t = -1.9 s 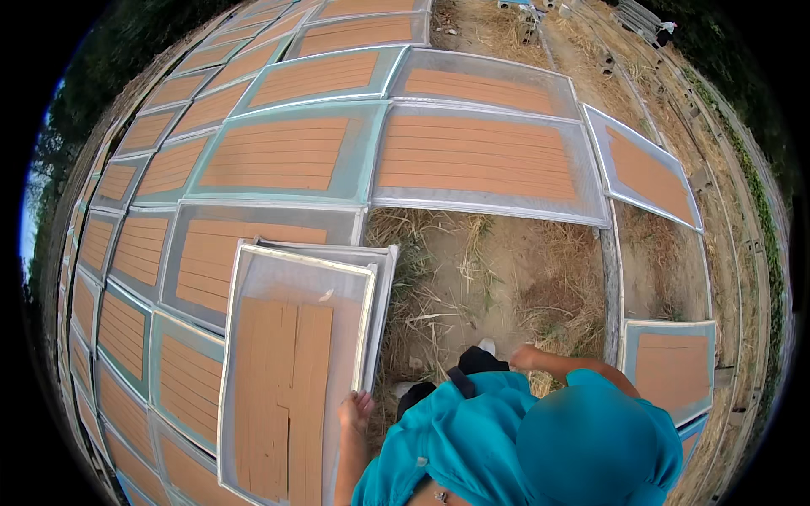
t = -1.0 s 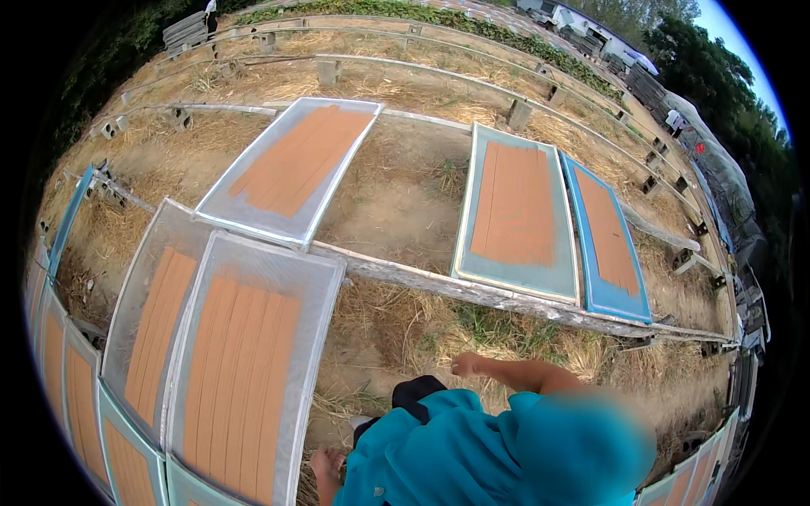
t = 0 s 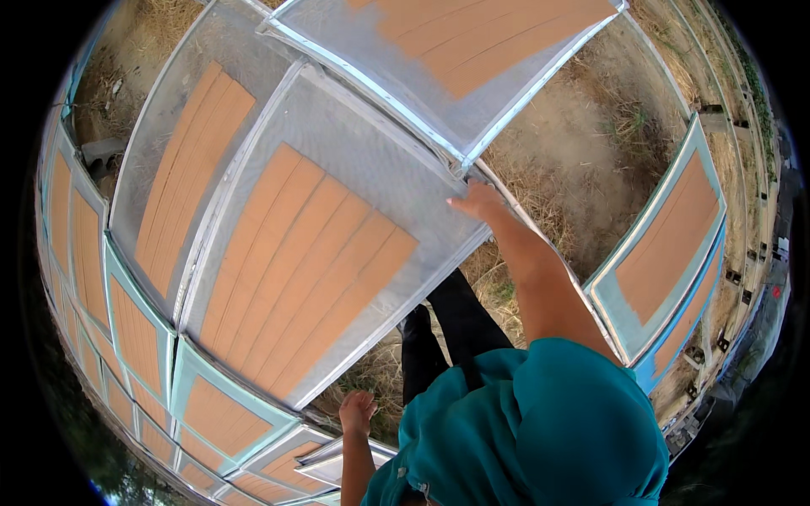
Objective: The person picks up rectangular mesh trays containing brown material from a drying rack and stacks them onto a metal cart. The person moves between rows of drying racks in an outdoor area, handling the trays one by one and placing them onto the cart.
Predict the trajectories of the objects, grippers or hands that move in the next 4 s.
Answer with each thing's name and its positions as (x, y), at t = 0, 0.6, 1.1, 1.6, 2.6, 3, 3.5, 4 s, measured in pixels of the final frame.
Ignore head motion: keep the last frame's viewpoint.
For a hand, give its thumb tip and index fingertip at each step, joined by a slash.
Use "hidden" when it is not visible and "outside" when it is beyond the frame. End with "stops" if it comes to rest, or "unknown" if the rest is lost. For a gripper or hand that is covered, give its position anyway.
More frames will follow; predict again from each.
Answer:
grey mesh tray with wide brown sheet: (316, 247) (317, 249) (309, 271) (315, 259) (336, 403) (372, 428) (400, 453) (404, 464)
left hand: (359, 395)/(357, 389) (349, 377)/(366, 375) (340, 377)/(348, 362) (359, 394)/(373, 370) (427, 495)/(425, 481) (457, 495)/(457, 485) (464, 503)/(463, 494) (463, 505)/(462, 498)
right hand: (453, 203)/(474, 185) (459, 200)/(473, 197) (500, 152)/(502, 159) (627, 114)/(611, 120) (342, 321)/(351, 274) (271, 447)/(279, 417) (283, 474)/(290, 460) (325, 502)/(329, 491)

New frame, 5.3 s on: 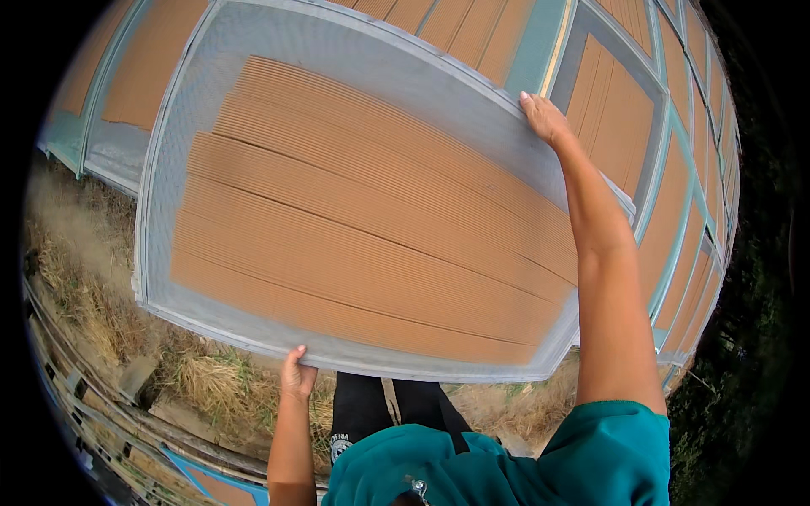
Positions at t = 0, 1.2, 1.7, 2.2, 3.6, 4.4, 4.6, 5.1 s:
grey mesh tray with wide brown sheet: (367, 209) (275, 366) outside hidden hidden hidden hidden hidden
left hand: (302, 348)/(304, 334) (339, 433)/(347, 414) outside/(350, 490) outside/(241, 497) unknown

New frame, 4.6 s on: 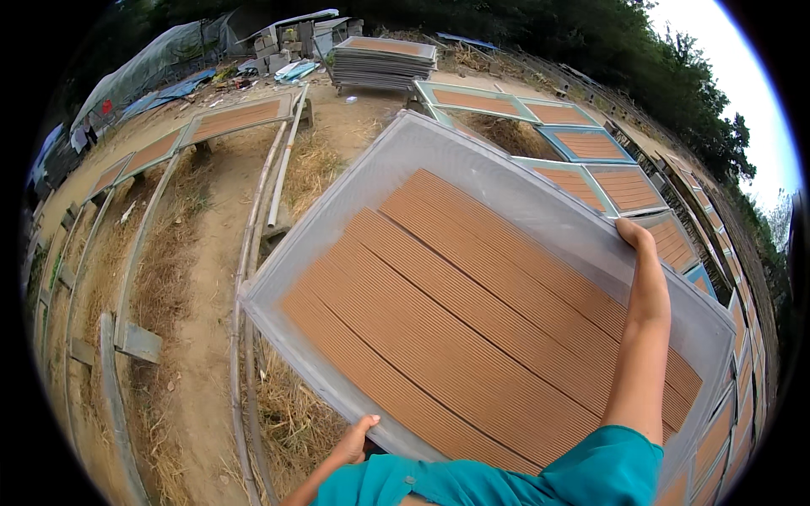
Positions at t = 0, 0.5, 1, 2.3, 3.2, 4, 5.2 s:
grey mesh tray with wide brown sheet: (487, 323) (389, 112) (358, 61) (365, 31) (370, 28) (373, 30) (348, 33)
left hand: (375, 414)/(382, 415) (362, 225)/(371, 236) (347, 133)/(351, 144) (348, 63)/(350, 67) (355, 49)/(357, 52) (363, 47)/(363, 50) (344, 76)/(346, 80)
right hand: (645, 197)/(624, 194) (492, 67)/(486, 73) (426, 35)/(425, 40) (405, 25)/(407, 29) (403, 24)/(405, 27) (396, 40)/(398, 42) (348, 43)/(344, 42)

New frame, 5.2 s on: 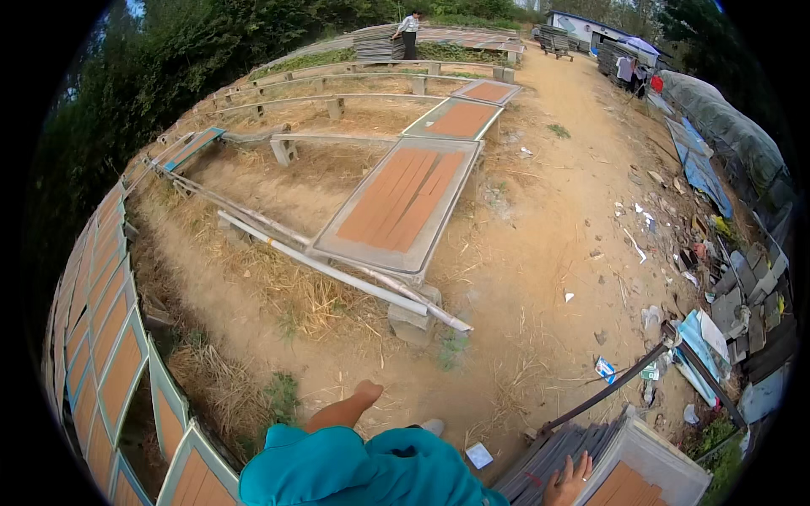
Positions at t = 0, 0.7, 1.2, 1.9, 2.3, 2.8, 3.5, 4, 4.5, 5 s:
left hand: (381, 391)/(375, 394) (322, 484)/(325, 490) (252, 423)/(255, 425) (185, 347)/(187, 352) (164, 284)/(166, 286) (158, 270)/(159, 273) (147, 226)/(147, 229) (140, 235)/(140, 237) (132, 218)/(133, 219) (132, 213)/(132, 214)
right hand: (562, 475)/(574, 458) (383, 395)/(378, 391) (324, 347)/(331, 348) (204, 252)/(206, 252) (217, 237)/(221, 239) (187, 208)/(187, 210) (192, 202)/(194, 202) (160, 193)/(161, 194) (167, 195)/(168, 195) (148, 185)/(149, 186)

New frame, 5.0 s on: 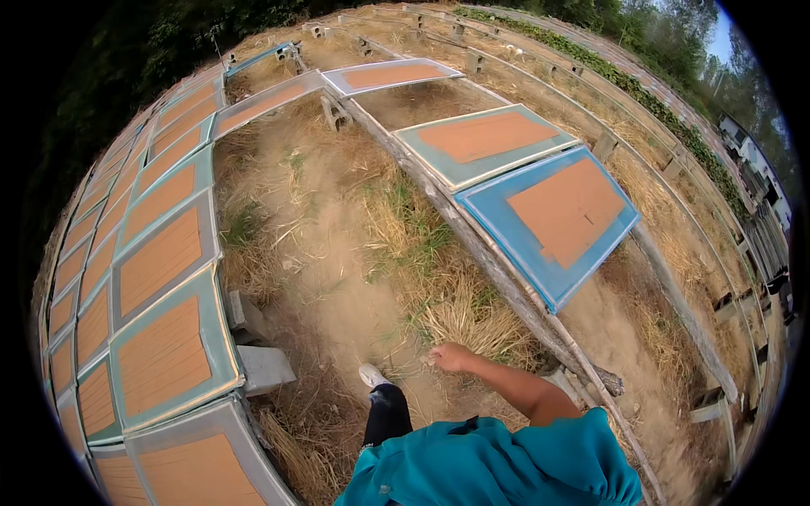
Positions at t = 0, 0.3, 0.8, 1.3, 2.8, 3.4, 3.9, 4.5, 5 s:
grey mesh tray with narrow brown sheet: (266, 104) (266, 104) (266, 104) (266, 104) (266, 104) (266, 104) (266, 104) (285, 109) (287, 106)
white mesh tray with brown sheet: (390, 76) (390, 76) (390, 76) (390, 76) (390, 76) (375, 81) (371, 78) (375, 73) (375, 73)
left hand: (346, 485)/(346, 483) (291, 344)/(294, 343) (255, 272)/(256, 278) (240, 217)/(242, 219) (250, 110)/(251, 113) (252, 106)/(252, 108) (254, 101)/(253, 106) (257, 101)/(257, 104) (258, 111)/(257, 116)
right hand: (438, 360)/(437, 356) (452, 333)/(453, 332) (373, 221)/(376, 224) (349, 176)/(349, 178) (320, 108)/(320, 110) (317, 83)/(320, 82) (320, 82)/(321, 83) (324, 90)/(324, 91) (327, 86)/(334, 89)

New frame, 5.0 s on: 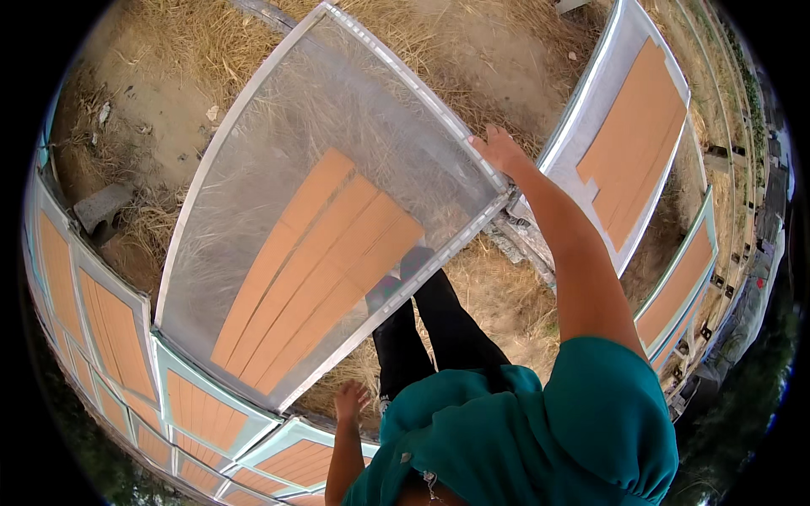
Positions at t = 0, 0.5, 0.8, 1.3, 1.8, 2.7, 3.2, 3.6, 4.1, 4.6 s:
grey mesh tray with narrow brown sheet: (323, 221) (312, 219) (329, 265) (295, 225) (257, 203) (210, 234) (269, 228) (251, 216) (125, 139) (90, 76)
left hand: (357, 387)/(355, 382) (325, 369)/(343, 365) (328, 374)/(341, 363) (318, 377)/(329, 360) (291, 427)/(295, 401) (186, 425)/(189, 401) (168, 389)/(178, 367) (136, 377)/(149, 363) (73, 295)/(82, 272) unknown
right hand: (473, 138)/(489, 133) (462, 91)/(486, 105) (505, 89)/(523, 110) (617, 75)/(620, 113) (686, 120)/(665, 147) (637, 284)/(606, 283) (586, 399)/(587, 386) (554, 386)/(565, 373) (516, 277)/(552, 257) outside

